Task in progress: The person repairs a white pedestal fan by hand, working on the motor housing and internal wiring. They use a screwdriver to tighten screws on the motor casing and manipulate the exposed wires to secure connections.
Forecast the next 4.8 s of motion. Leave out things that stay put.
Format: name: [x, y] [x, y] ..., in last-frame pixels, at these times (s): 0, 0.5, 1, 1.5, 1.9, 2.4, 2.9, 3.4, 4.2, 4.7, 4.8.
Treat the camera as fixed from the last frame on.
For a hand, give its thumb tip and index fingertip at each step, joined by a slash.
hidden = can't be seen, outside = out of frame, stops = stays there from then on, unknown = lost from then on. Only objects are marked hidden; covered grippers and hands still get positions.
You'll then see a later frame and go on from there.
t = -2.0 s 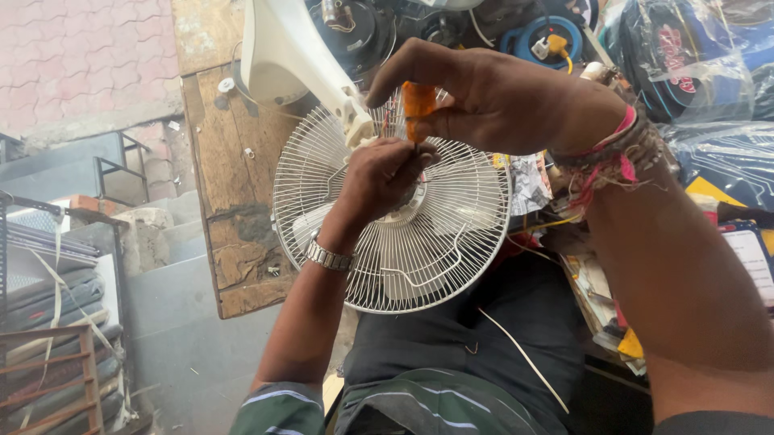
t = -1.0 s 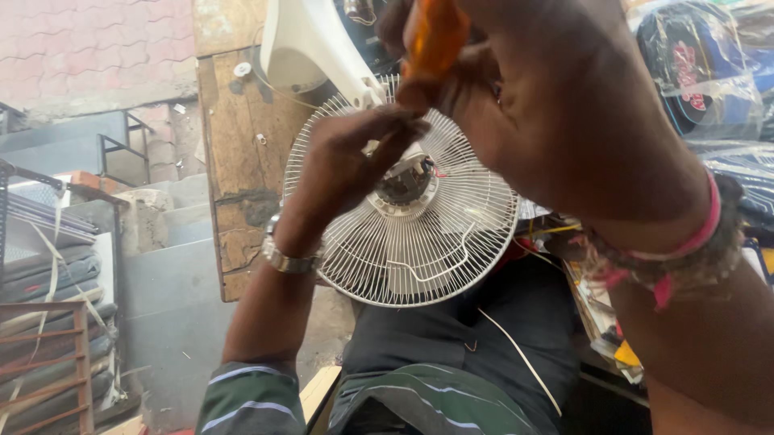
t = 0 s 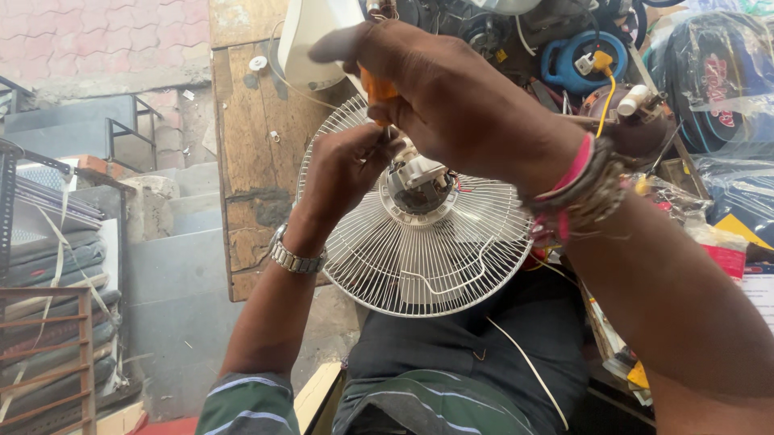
orange-handled screwdriver: [381, 97] [377, 98] [380, 90] [384, 102] [374, 93] [371, 92] [369, 96] [359, 98] [353, 97] [350, 91] [358, 93]
left hand: [401, 146]/[389, 149] [390, 133]/[394, 119] [399, 138]/[392, 110] [399, 140]/[390, 123] [392, 136]/[389, 121] [387, 135]/[384, 119] [389, 135]/[377, 142] [380, 141]/[375, 150] [383, 137]/[377, 148] [387, 139]/[377, 148] [389, 142]/[376, 151]
right hand: [378, 99]/[334, 49] [374, 104]/[339, 32] [374, 104]/[351, 31] [356, 115]/[347, 33] [360, 111]/[343, 38] [360, 103]/[351, 29] [370, 110]/[339, 56] [360, 109]/[317, 67] [357, 110]/[306, 56] [350, 101]/[321, 41] [350, 103]/[338, 42]

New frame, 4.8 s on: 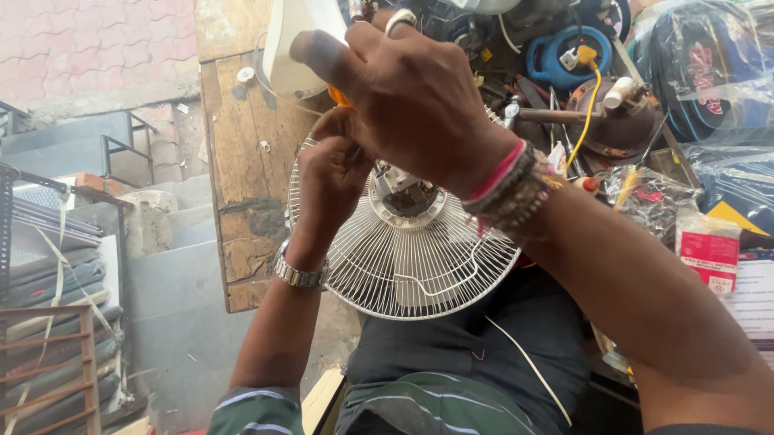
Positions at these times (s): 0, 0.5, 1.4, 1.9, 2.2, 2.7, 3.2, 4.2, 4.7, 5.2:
orange-handled screwdriver: [340, 98] [336, 101] [335, 112] [332, 109] [337, 106] stops
left hand: [376, 144]/[364, 154] [375, 144]/[365, 157] [373, 146]/[365, 162] [369, 147]/[362, 160] [371, 147]/[363, 157] [373, 151]/[368, 159] [373, 149]/[366, 162] [372, 153]/[359, 169] [369, 153]/[364, 161] [370, 156]/[369, 163]
right hand: [331, 108]/[313, 48] [337, 104]/[298, 61] [333, 115]/[292, 65] [321, 113]/[288, 60] [336, 116]/[283, 75] [322, 103]/[291, 62] [334, 104]/[294, 74] [330, 105]/[303, 59] [332, 119]/[300, 62] [320, 110]/[285, 62]

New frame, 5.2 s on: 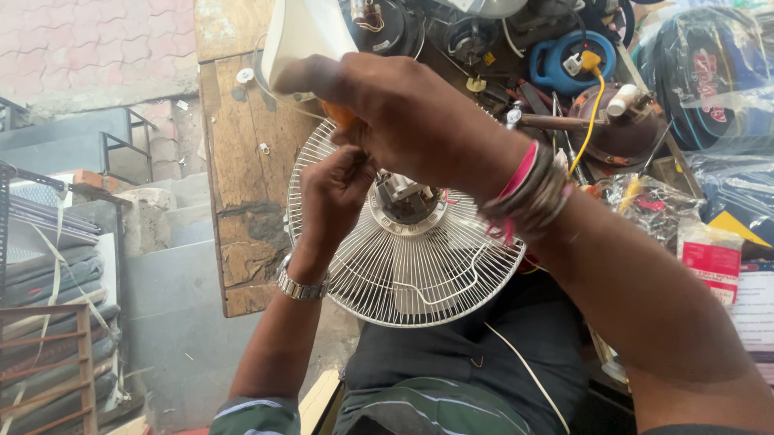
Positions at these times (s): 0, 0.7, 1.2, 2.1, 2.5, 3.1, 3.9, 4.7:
orange-handled screwdriver: [342, 118] [342, 114] hidden hidden hidden [383, 161] [448, 153] [450, 156]
left hand: [373, 162]/[371, 169] [375, 158]/[372, 162] [373, 163]/[369, 172] [385, 167]/[381, 166] [377, 172]/[368, 188] [398, 161]/[394, 158] [450, 177]/[449, 167] [453, 183]/[446, 171]
right hand: [324, 118]/[290, 72] [342, 121]/[297, 80] [325, 113]/[314, 52] [324, 90]/[337, 127] [308, 73]/[326, 106] [342, 83]/[347, 112] [450, 70]/[453, 106] [449, 64]/[455, 108]

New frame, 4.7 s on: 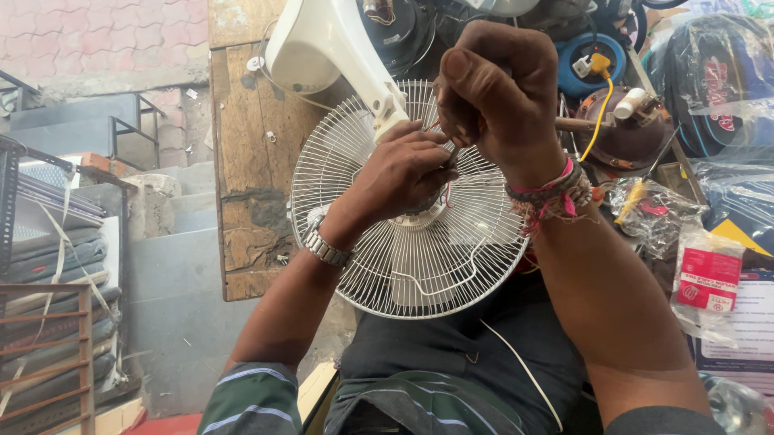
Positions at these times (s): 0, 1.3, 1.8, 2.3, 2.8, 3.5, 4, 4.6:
orange-handled screwdriver: [455, 150] [458, 148] [456, 149] [456, 165] [462, 150] [551, 228] [562, 295] [516, 334]
left hand: [456, 179]/[449, 167] [460, 172]/[448, 176] [458, 173]/[457, 171] [460, 188]/[456, 184] [458, 184]/[462, 171] [402, 225]/[383, 194] [397, 221]/[380, 185] [453, 311]/[455, 276]
right hand: [459, 55]/[463, 100] [477, 55]/[478, 101] [488, 72]/[477, 120] [473, 91]/[463, 134] [467, 57]/[466, 84] [588, 237]/[609, 230] [599, 317]/[615, 309] [520, 416]/[548, 388]

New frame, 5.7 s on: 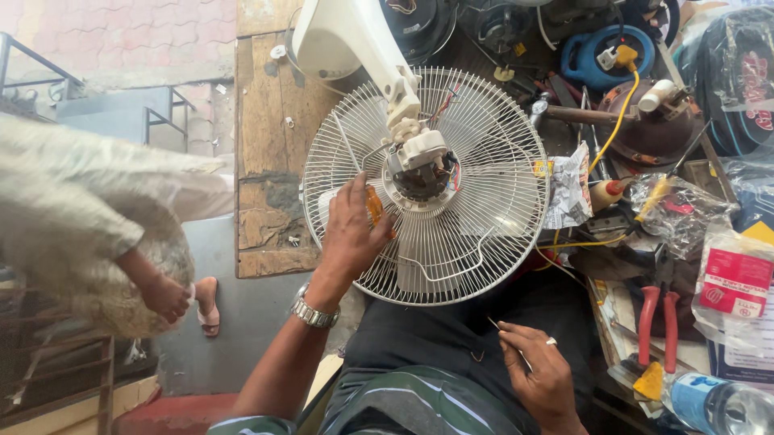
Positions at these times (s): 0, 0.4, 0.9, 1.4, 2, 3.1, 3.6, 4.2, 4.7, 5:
left hand: [392, 217]/[359, 172] [388, 217]/[357, 170] [419, 217]/[412, 192] [438, 216]/[436, 197] [468, 222]/[461, 222] [432, 204]/[431, 200] [429, 220]/[424, 216] [436, 201]/[427, 178] [448, 184]/[446, 174] [445, 193]/[442, 184]
right hand: [502, 342]/[503, 333] [496, 345]/[496, 334] [486, 352]/[484, 337] [479, 360]/[477, 346] [476, 358]/[475, 346] [476, 359]/[475, 347] [477, 275]/[489, 264] [465, 179]/[471, 174] [456, 184]/[462, 174] [454, 185]/[457, 174]

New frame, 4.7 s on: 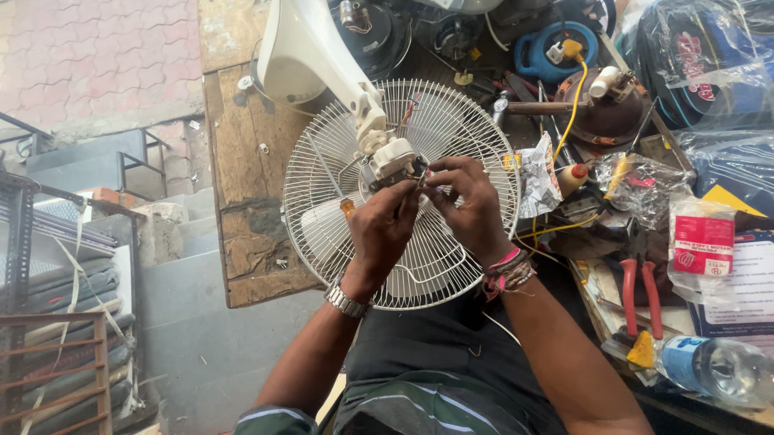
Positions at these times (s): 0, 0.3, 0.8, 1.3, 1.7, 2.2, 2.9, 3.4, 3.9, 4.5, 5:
red and blue motor wires: [426, 175] [424, 178] [442, 157] [448, 168] [441, 184] stops
left hand: [418, 193]/[415, 183] [417, 202]/[413, 193] [432, 205]/[427, 200] [437, 211]/[433, 205] [406, 212]/[401, 203] [404, 203]/[406, 183] [411, 218]/[410, 215] [467, 339]/[474, 284] [406, 341]/[391, 244] [475, 395]/[452, 294] outside/[517, 352]
right hand: [426, 192]/[430, 181] [425, 193]/[426, 182] [451, 139]/[470, 116] [471, 173]/[486, 148] [448, 204]/[436, 205] [426, 205]/[421, 205] [425, 228]/[421, 230] [461, 291]/[419, 261] [432, 406]/[407, 333] [471, 402]/[443, 319] [545, 411]/[490, 319]

